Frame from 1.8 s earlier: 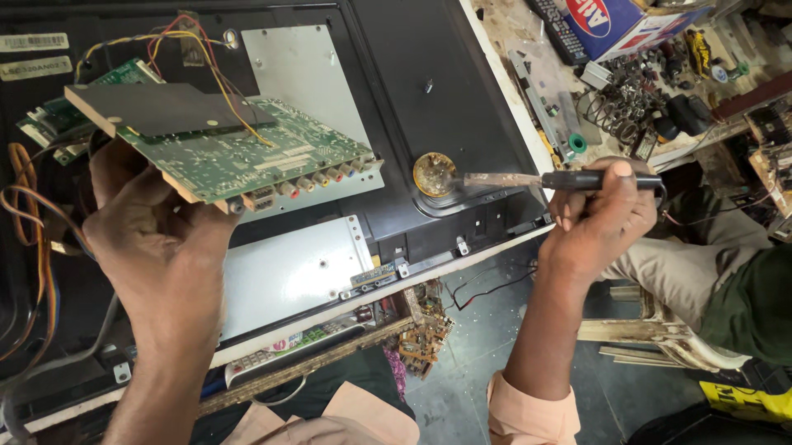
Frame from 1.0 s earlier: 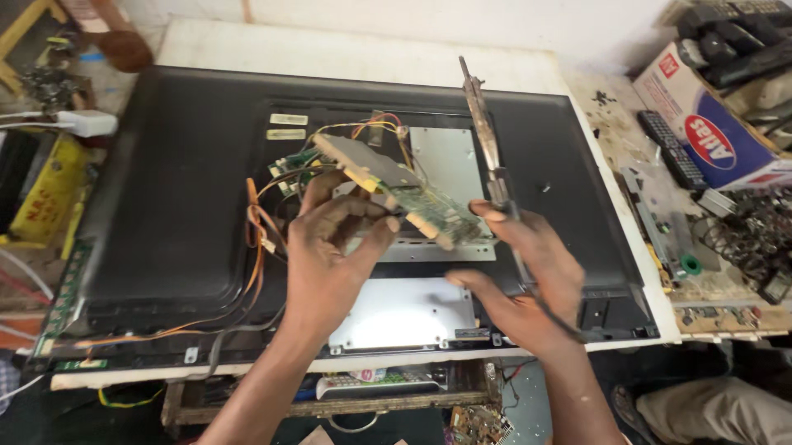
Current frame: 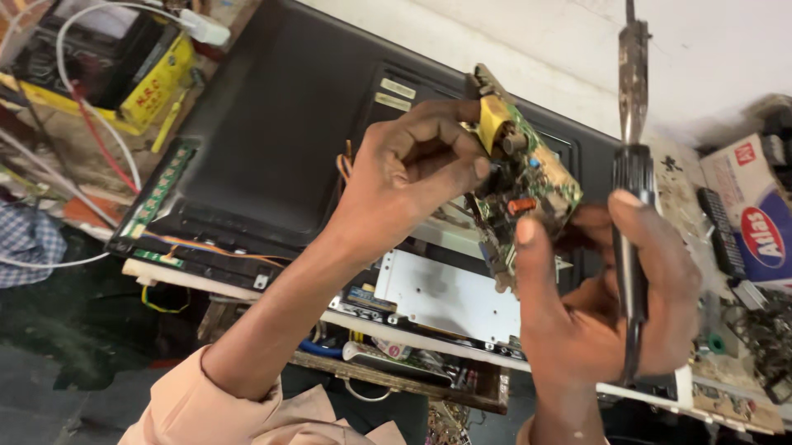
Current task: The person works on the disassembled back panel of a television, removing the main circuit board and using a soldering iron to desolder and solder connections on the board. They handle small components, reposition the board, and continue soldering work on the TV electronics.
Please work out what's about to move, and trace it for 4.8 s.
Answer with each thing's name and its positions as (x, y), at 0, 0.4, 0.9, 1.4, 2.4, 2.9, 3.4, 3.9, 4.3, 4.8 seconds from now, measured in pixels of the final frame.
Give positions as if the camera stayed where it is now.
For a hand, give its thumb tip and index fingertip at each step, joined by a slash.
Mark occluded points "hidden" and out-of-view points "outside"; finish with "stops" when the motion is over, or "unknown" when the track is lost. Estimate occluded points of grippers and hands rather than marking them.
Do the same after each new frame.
green main circuit board: (522, 173) (519, 181) (534, 172) (533, 166) (525, 162) (527, 165) (520, 163) (515, 161) (507, 160) (504, 141)
black-handled soldering iron: (632, 167) (674, 206) (661, 187) (660, 179) (663, 184) (656, 180) (647, 180) (640, 176) (632, 175) hidden
left hand: (472, 171)/(469, 173) (461, 188)/(453, 181) (495, 210)/(489, 194) (497, 204)/(492, 194) (492, 214)/(485, 200) (491, 208)/(485, 195) (494, 202)/(489, 193) (490, 201)/(486, 190) (483, 214)/(474, 203) (487, 229)/(472, 185)
right hand: (532, 228)/(609, 218) (536, 249)/(646, 253) (582, 214)/(678, 219) (577, 195)/(666, 202) (564, 191)/(674, 190) (561, 190)/(674, 188) (548, 192)/(665, 187) (542, 193)/(663, 187) (551, 201)/(657, 194) (537, 191)/(652, 176)

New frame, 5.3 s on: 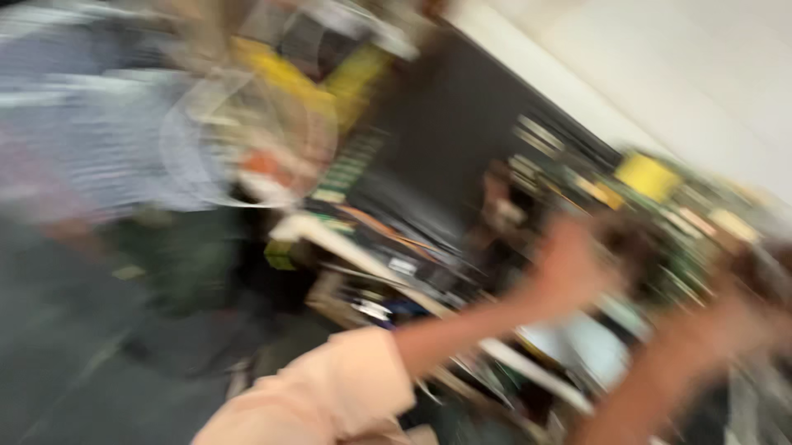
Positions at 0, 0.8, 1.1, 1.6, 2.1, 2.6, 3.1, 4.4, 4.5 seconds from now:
green main circuit board: (668, 222) (669, 229) (654, 223) (649, 218) (644, 219) (643, 224) (609, 252) (550, 246) (550, 246)
black-handled soldering iron: hidden outside outside outside (789, 247) outside outside (717, 292) (715, 291)
left hand: (636, 251)/(636, 227) (636, 246)/(639, 231) (627, 245)/(622, 233) (624, 240)/(616, 234) (625, 241)/(617, 233) (621, 245)/(615, 236) (586, 276)/(602, 250) (514, 279)/(517, 255) (514, 278)/(518, 260)
right hand: (709, 250)/(789, 258) (726, 284)/outside (714, 280)/outside (708, 279)/outside (704, 284)/outside (780, 289)/outside outside (778, 302)/(738, 298) (778, 302)/(737, 296)

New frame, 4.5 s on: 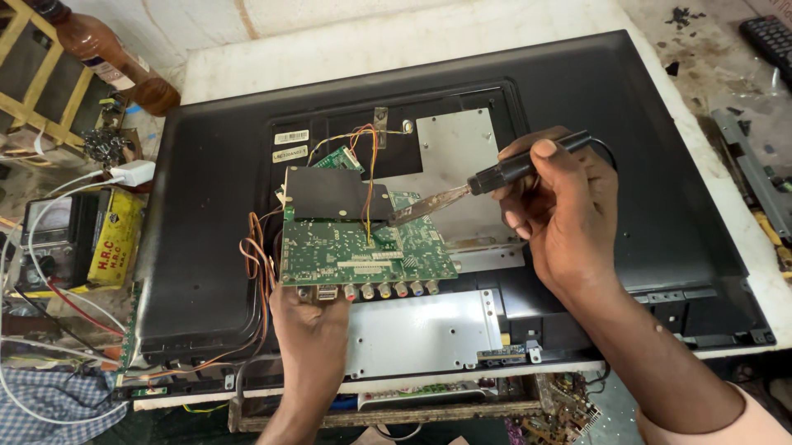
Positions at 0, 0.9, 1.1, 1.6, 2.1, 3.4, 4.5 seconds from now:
green main circuit board: (361, 235) (364, 155) (366, 155) (366, 157) (367, 164) (375, 137) hidden
black-handled soldering iron: (484, 180) (525, 101) (522, 97) (528, 92) (526, 89) (593, 55) (593, 178)
left hand: (344, 295)/(334, 278) (379, 192)/(370, 195) (380, 185)/(375, 185) (387, 183)/(380, 181) (389, 193)/(380, 199) (364, 182)/(357, 168) (376, 409)/(377, 421)
right hand: (544, 143)/(512, 164) (568, 67)/(555, 89) (573, 64)/(559, 85) (573, 62)/(558, 83) (570, 58)/(559, 89) (643, 77)/(628, 51) (486, 165)/(515, 159)

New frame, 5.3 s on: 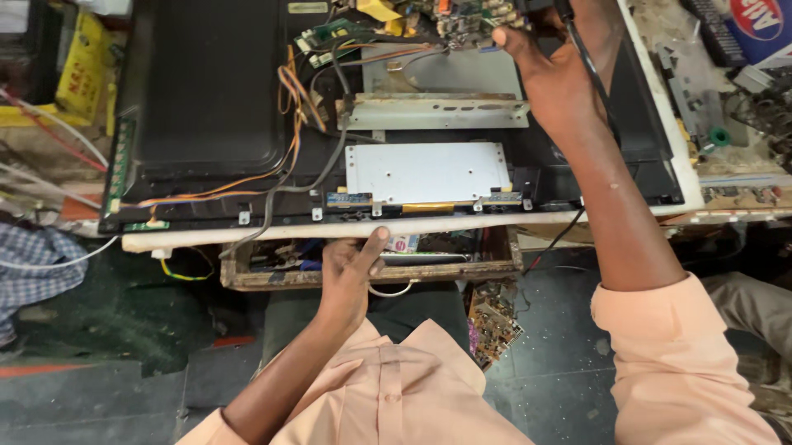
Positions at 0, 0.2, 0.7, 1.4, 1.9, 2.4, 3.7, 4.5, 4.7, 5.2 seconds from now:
green main circuit board: (458, 17) (452, 16) (429, 25) (421, 50) (403, 160) (394, 175) (412, 86) (424, 81) (432, 80) (422, 88)
black-handled soldering iron: (563, 10) (565, 8) outside outside (542, 135) (513, 183) (566, 47) (566, 56) (572, 55) (565, 63)
wooden tool drawer: (371, 262) (371, 262) (376, 280) hidden hidden hidden hidden hidden hidden hidden
small black capacitor: hidden hidden hidden hidden (339, 261) hidden (420, 105) (413, 105) (420, 103) (415, 110)
left hand: (381, 232)/(377, 245) (377, 230)/(365, 227) (365, 267)/(349, 276) (351, 334)/(355, 345) (345, 272)/(355, 249) (358, 239)/(367, 223) (415, 116)/(407, 99) (413, 114)/(411, 101) (418, 114)/(417, 93) (413, 119)/(406, 104)
right hand: (510, 48)/(544, 5) (506, 43)/outside (496, 49)/outside (485, 83)/(548, 6) (462, 197)/(515, 189) (449, 236)/(478, 229) (467, 136)/(560, 75) (471, 133)/(565, 64) (478, 127)/(575, 64) (466, 142)/(563, 78)

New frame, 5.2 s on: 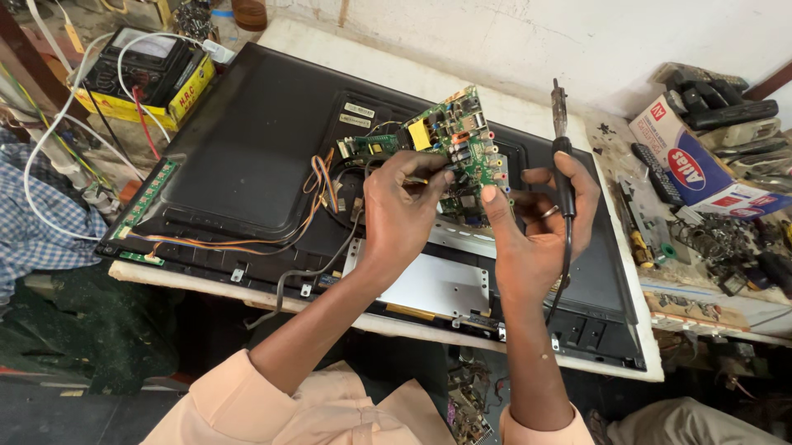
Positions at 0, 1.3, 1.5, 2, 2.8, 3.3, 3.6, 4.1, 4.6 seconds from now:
green main circuit board: (460, 151) (466, 137) (465, 137) (462, 138) (454, 138) (441, 144) (410, 155) (389, 167) (389, 166)
black-handled soldering iron: (562, 151) (561, 123) (564, 130) (559, 148) (552, 175) (590, 201) (556, 192) (511, 173) (497, 172)
small black capacitor: (450, 167) (456, 140) (457, 138) (453, 139) (445, 137) hidden hidden hidden hidden
left hand: (448, 172)/(445, 162) (453, 143)/(448, 133) (452, 147)/(447, 136) (451, 145)/(443, 143) (444, 144)/(436, 141) (424, 151)/(423, 150) (400, 160)/(399, 153) (383, 166)/(366, 146) (384, 167)/(367, 145)
right hand: (487, 193)/(559, 161) (504, 159)/(568, 134) (510, 167)/(574, 144) (500, 197)/(575, 169) (487, 225)/(564, 200) (632, 249)/(616, 209) (619, 195)/(577, 196) (549, 167)/(529, 181) (540, 170)/(516, 181)

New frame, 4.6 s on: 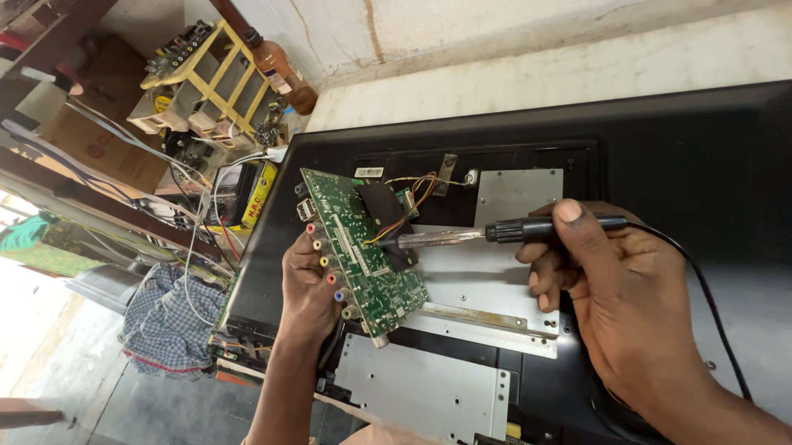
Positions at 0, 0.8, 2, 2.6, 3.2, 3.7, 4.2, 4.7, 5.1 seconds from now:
green main circuit board: (364, 253) (368, 247) (399, 222) (417, 222) (413, 219) (402, 213) (397, 209) (385, 201) (384, 203)
black-handled soldering iron: (499, 231) (500, 228) (675, 182) (708, 179) (704, 177) (680, 189) (673, 189) (674, 174) (683, 173)
small black capacitor: hidden hidden (391, 226) (403, 216) (402, 214) (393, 211) (393, 212) (385, 209) (384, 212)
left hand: (337, 270)/(345, 232) (349, 260)/(349, 242) (391, 238)/(389, 227) (407, 229)/(402, 221) (405, 229)/(400, 221) (394, 222)/(391, 217) (391, 223)/(391, 215) (386, 219)/(387, 216) (386, 220)/(380, 215)
right hand: (574, 212)/(542, 233) (567, 209)/(536, 231) (698, 147)/(671, 159) (725, 141)/(694, 149) (726, 147)/(689, 157) (699, 155)/(668, 174) (686, 156)/(664, 167) (699, 147)/(677, 159) (705, 150)/(678, 158)

